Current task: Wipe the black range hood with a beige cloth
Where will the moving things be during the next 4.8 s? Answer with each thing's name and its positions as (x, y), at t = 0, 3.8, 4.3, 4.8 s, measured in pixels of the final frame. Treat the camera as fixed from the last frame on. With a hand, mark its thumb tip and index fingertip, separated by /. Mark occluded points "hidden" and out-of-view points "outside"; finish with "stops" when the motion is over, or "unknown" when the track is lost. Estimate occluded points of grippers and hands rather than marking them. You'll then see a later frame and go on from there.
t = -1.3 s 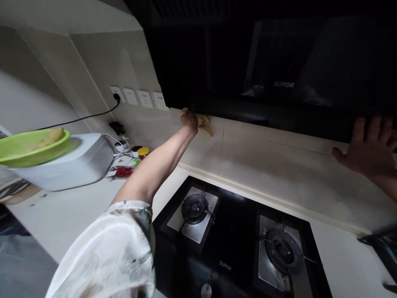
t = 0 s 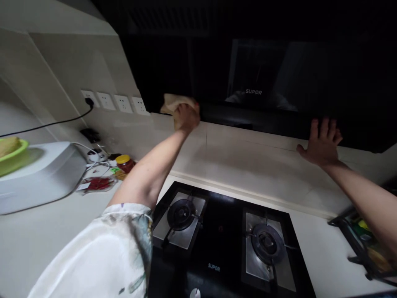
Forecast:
right hand: (295, 146)/(314, 120) (291, 147)/(306, 120) (290, 147)/(304, 120) (295, 152)/(298, 131)

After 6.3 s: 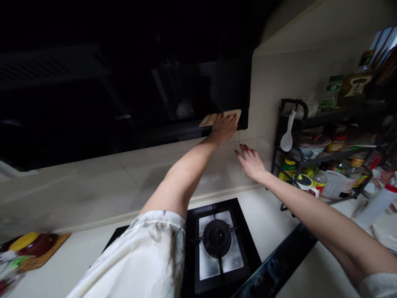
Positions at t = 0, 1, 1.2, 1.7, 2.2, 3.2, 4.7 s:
beige cloth: (218, 118) (196, 131) (214, 128) (194, 133) (173, 168) (177, 188) hidden
left hand: (237, 125)/(236, 118) (209, 141)/(217, 137) (226, 136)/(230, 131) (201, 143)/(210, 138) (168, 159)/(171, 153) (183, 174)/(182, 177) (156, 155)/(152, 137)
right hand: (244, 163)/(235, 151) (257, 172)/(250, 161) (261, 172)/(253, 162) (252, 176)/(245, 166) (215, 175)/(213, 161) (185, 211)/(169, 201) (186, 117)/(190, 119)

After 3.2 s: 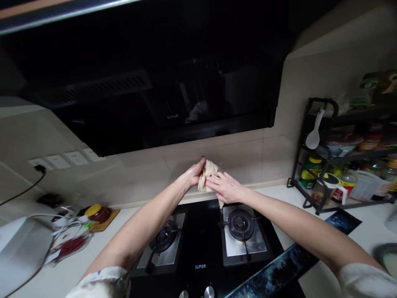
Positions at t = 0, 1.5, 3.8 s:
left hand: (214, 164)/(213, 167) (190, 147)/(187, 133) (190, 149)/(187, 133)
right hand: (217, 194)/(203, 185) (216, 115)/(218, 117) (220, 117)/(226, 116)

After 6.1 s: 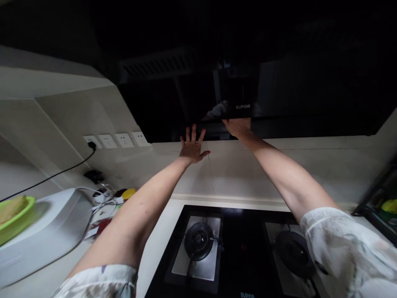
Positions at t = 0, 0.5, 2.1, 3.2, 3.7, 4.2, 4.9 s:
beige cloth: hidden (179, 121) (171, 123) (333, 128) (326, 118) (350, 99) (393, 82)
left hand: (210, 150)/(203, 127) (185, 149)/(180, 128) (184, 152)/(179, 132) (193, 147)/(181, 134) (202, 151)/(200, 144) (206, 147)/(202, 140) (219, 136)/(209, 120)
right hand: (220, 112)/(225, 107) (173, 121)/(180, 120) (170, 122)/(173, 120) (323, 135)/(314, 130) (330, 86)/(322, 98) (320, 86)/(338, 78) (375, 87)/(396, 69)

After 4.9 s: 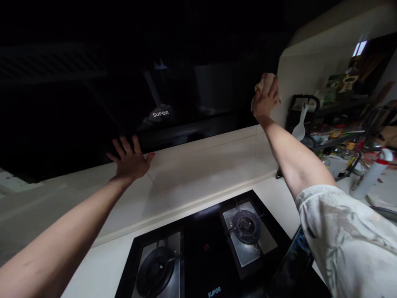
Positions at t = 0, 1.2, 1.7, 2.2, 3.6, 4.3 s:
beige cloth: (265, 88) hidden hidden (129, 97) (194, 71) (164, 83)
left hand: (153, 151)/(133, 136) (157, 154)/(133, 137) (160, 156)/(136, 137) (160, 156)/(137, 136) stops

